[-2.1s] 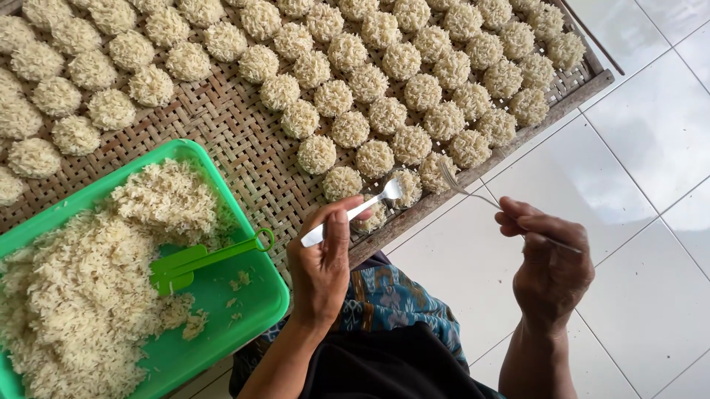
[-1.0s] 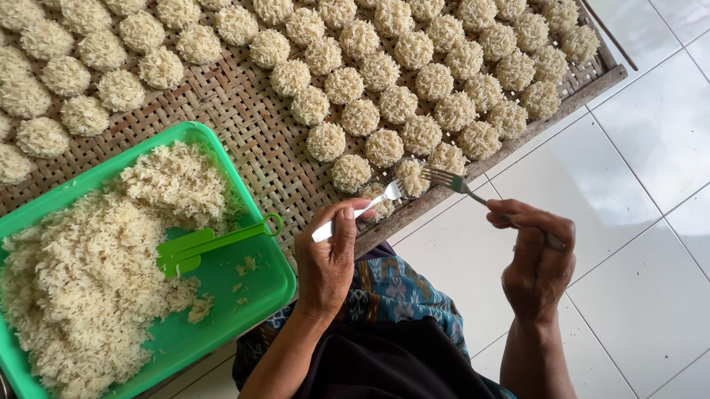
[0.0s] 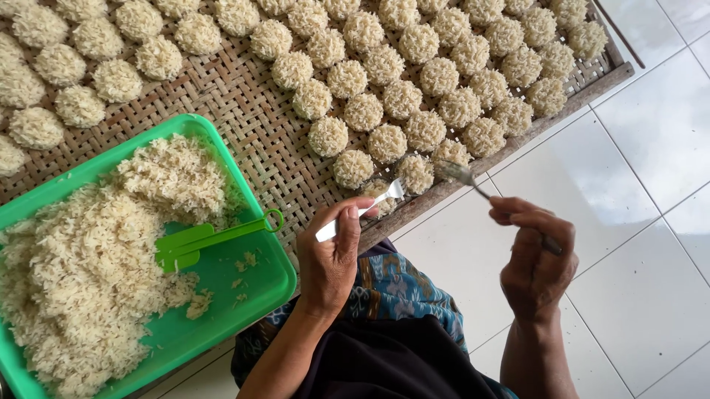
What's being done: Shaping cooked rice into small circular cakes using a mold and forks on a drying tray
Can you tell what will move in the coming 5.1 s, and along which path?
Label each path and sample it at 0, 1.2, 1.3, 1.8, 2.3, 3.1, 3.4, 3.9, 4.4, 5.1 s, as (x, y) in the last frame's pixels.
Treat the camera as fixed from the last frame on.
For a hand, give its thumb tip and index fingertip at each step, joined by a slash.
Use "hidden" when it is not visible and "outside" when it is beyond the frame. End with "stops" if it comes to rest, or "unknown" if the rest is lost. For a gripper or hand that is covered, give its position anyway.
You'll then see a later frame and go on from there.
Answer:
small shiny silver fork: (362, 211) (357, 206) (358, 208) (344, 209) (355, 208) (352, 210) (358, 213) (377, 215) (356, 194) (358, 195)
larger dark metal fork: (494, 203) (480, 199) (472, 197) (458, 194) (473, 199) (457, 206) (489, 206) (487, 200) (480, 194) (478, 195)
left hand: (352, 208)/(372, 201) (345, 203)/(367, 198) (348, 205)/(369, 200) (330, 205)/(353, 199) (346, 203)/(368, 199) (342, 206)/(364, 202) (348, 208)/(371, 205) (368, 211)/(389, 207) (343, 192)/(365, 185) (348, 191)/(368, 187)
right hand: (529, 217)/(513, 218) (512, 211)/(494, 212) (500, 208)/(484, 212) (487, 203)/(474, 207) (504, 205)/(491, 210) (490, 213)/(476, 219) (525, 214)/(507, 216) (516, 205)/(500, 211) (507, 201)/(492, 206) (508, 203)/(493, 206)

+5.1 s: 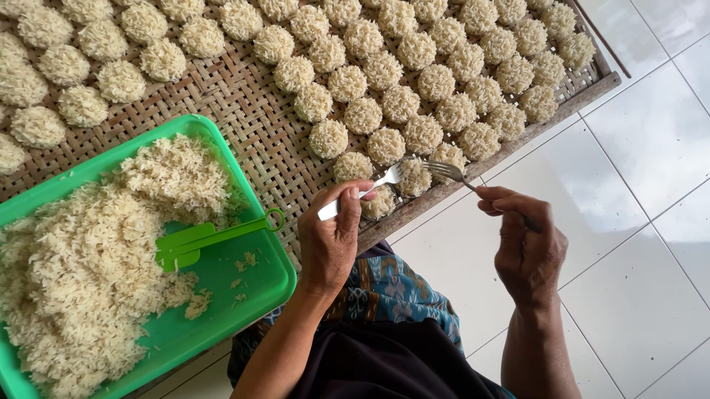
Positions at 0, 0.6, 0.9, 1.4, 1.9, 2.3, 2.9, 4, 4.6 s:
small shiny silver fork: (362, 193) (355, 194) (341, 195) (329, 198) (336, 202) (351, 208) (365, 199) (362, 193) (364, 191)
larger dark metal fork: (480, 194) (462, 191) (456, 194) (449, 199) (453, 210) (473, 206) (479, 185) (480, 196) (465, 182)
left hand: (352, 189)/(371, 186) (345, 190)/(365, 186) (328, 191)/(351, 184) (315, 196)/(340, 190) (327, 202)/(344, 192) (344, 207)/(360, 201) (356, 195)/(379, 191) (351, 187)/(373, 184) (354, 186)/(375, 183)
right hand: (510, 202)/(495, 205) (490, 196)/(475, 199) (480, 200)/(466, 205) (475, 208)/(462, 215) (482, 220)/(475, 220) (505, 215)/(500, 211) (509, 189)/(495, 192) (514, 203)/(499, 209) (494, 186)/(482, 191)

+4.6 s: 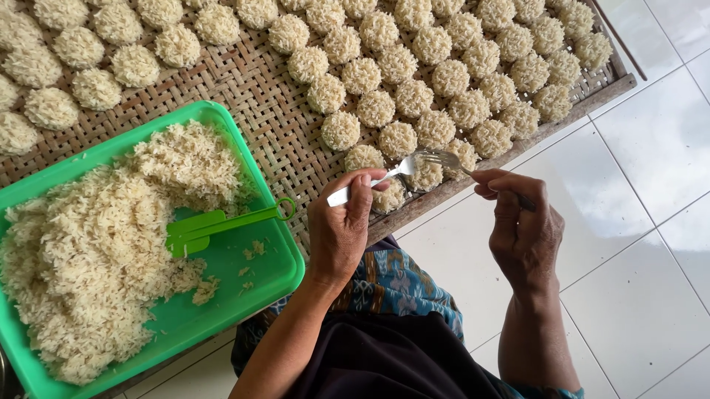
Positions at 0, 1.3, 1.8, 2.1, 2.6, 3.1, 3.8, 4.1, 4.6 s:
small shiny silver fork: (374, 183) (371, 185) (327, 219) (324, 232) (315, 230) (311, 227) (318, 227) (318, 226) (347, 228)
larger dark metal fork: (475, 177) (483, 184) (457, 203) (453, 203) (458, 206) (455, 198) (426, 201) (462, 200) (454, 209)
left hand: (364, 177)/(385, 176) (362, 179)/(380, 176) (317, 219)/(336, 210) (317, 234)/(333, 225) (305, 231)/(324, 222) (298, 227)/(323, 218) (306, 224)/(330, 218) (312, 228)/(328, 218) (340, 225)/(361, 220)
right hand: (505, 182)/(492, 186) (516, 192)/(498, 198) (491, 208)/(486, 202) (486, 204)/(481, 200) (491, 206)/(486, 202) (493, 198)/(477, 204) (455, 203)/(443, 210) (494, 206)/(489, 202) (489, 210)/(473, 219)

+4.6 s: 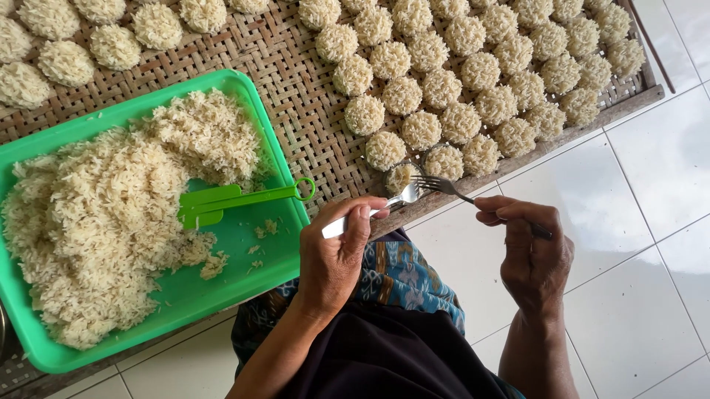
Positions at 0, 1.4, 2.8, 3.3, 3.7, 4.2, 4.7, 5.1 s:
small shiny silver fork: (373, 212) (355, 216) (339, 215) (330, 214) (326, 208) (339, 209) (369, 191) (344, 208)
larger dark metal fork: (479, 204) (491, 201) (456, 208) (446, 206) (463, 210) (476, 194) (484, 191) (471, 184)
left hand: (366, 208)/(387, 205) (349, 216)/(362, 210) (329, 211)/(353, 208) (325, 210)/(346, 206) (322, 208)/(335, 201) (336, 208)/(349, 203) (370, 188)/(379, 181) (338, 205)/(359, 200)
right hand: (516, 209)/(498, 216) (524, 208)/(519, 204) (491, 215)/(476, 222) (481, 214)/(467, 221) (503, 220)/(498, 218) (512, 201)/(506, 197) (521, 198)/(516, 194) (507, 184)/(493, 189)

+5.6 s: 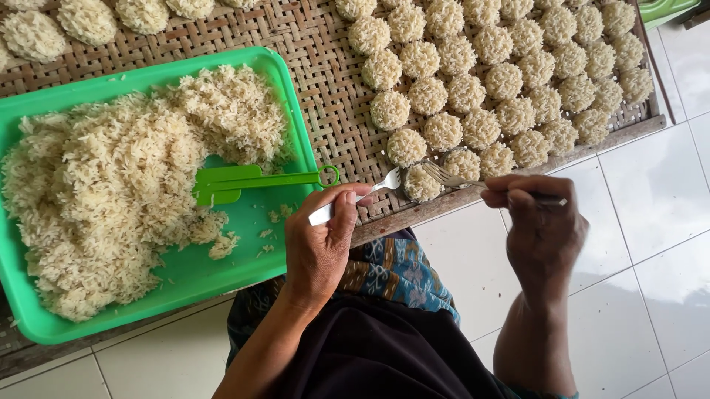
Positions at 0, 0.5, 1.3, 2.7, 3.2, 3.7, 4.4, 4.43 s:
small shiny silver fork: (356, 198) (354, 198) (376, 200) (397, 191) (390, 201) (375, 200) stops
larger dark metal fork: (493, 188) (481, 191) (505, 199) (512, 204) (494, 203) (499, 204) (491, 190) (491, 191)
left hand: (349, 193)/(371, 191) (351, 198)/(363, 191) (374, 200)/(385, 194) (396, 190)/(405, 183) (386, 199)/(400, 196) (375, 199)/(386, 192) stops
right hand: (515, 181)/(515, 187) (503, 195)/(503, 184) (537, 204)/(532, 200) (552, 218)/(541, 206) (526, 214)/(520, 206) (536, 210)/(529, 205) (526, 196)/(519, 194) (525, 198)/(519, 195)

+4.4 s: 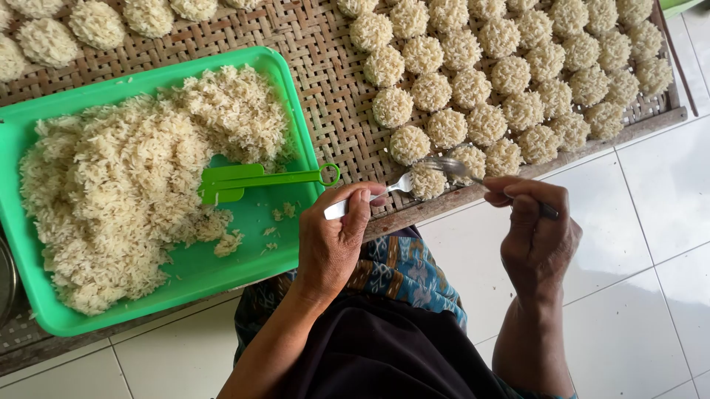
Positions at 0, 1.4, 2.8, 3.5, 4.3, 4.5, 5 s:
small shiny silver fork: (371, 196) (322, 190) (376, 203) (389, 186) (374, 190) (367, 190) (378, 190)
larger dark metal fork: (488, 185) (450, 181) (520, 200) (501, 189) (506, 200) (496, 206) (504, 194)
left hand: (367, 195)/(379, 191) (317, 190)/(332, 184) (374, 204)/(384, 196) (382, 180)/(403, 178) (367, 185)/(387, 182) (357, 184)/(379, 182) (368, 185)/(390, 185)
right hand: (523, 192)/(517, 189) (462, 178)/(474, 171) (563, 208)/(549, 199) (532, 189)/(517, 191) (541, 206)/(523, 208) (529, 217)/(509, 214) (541, 202)/(522, 203)

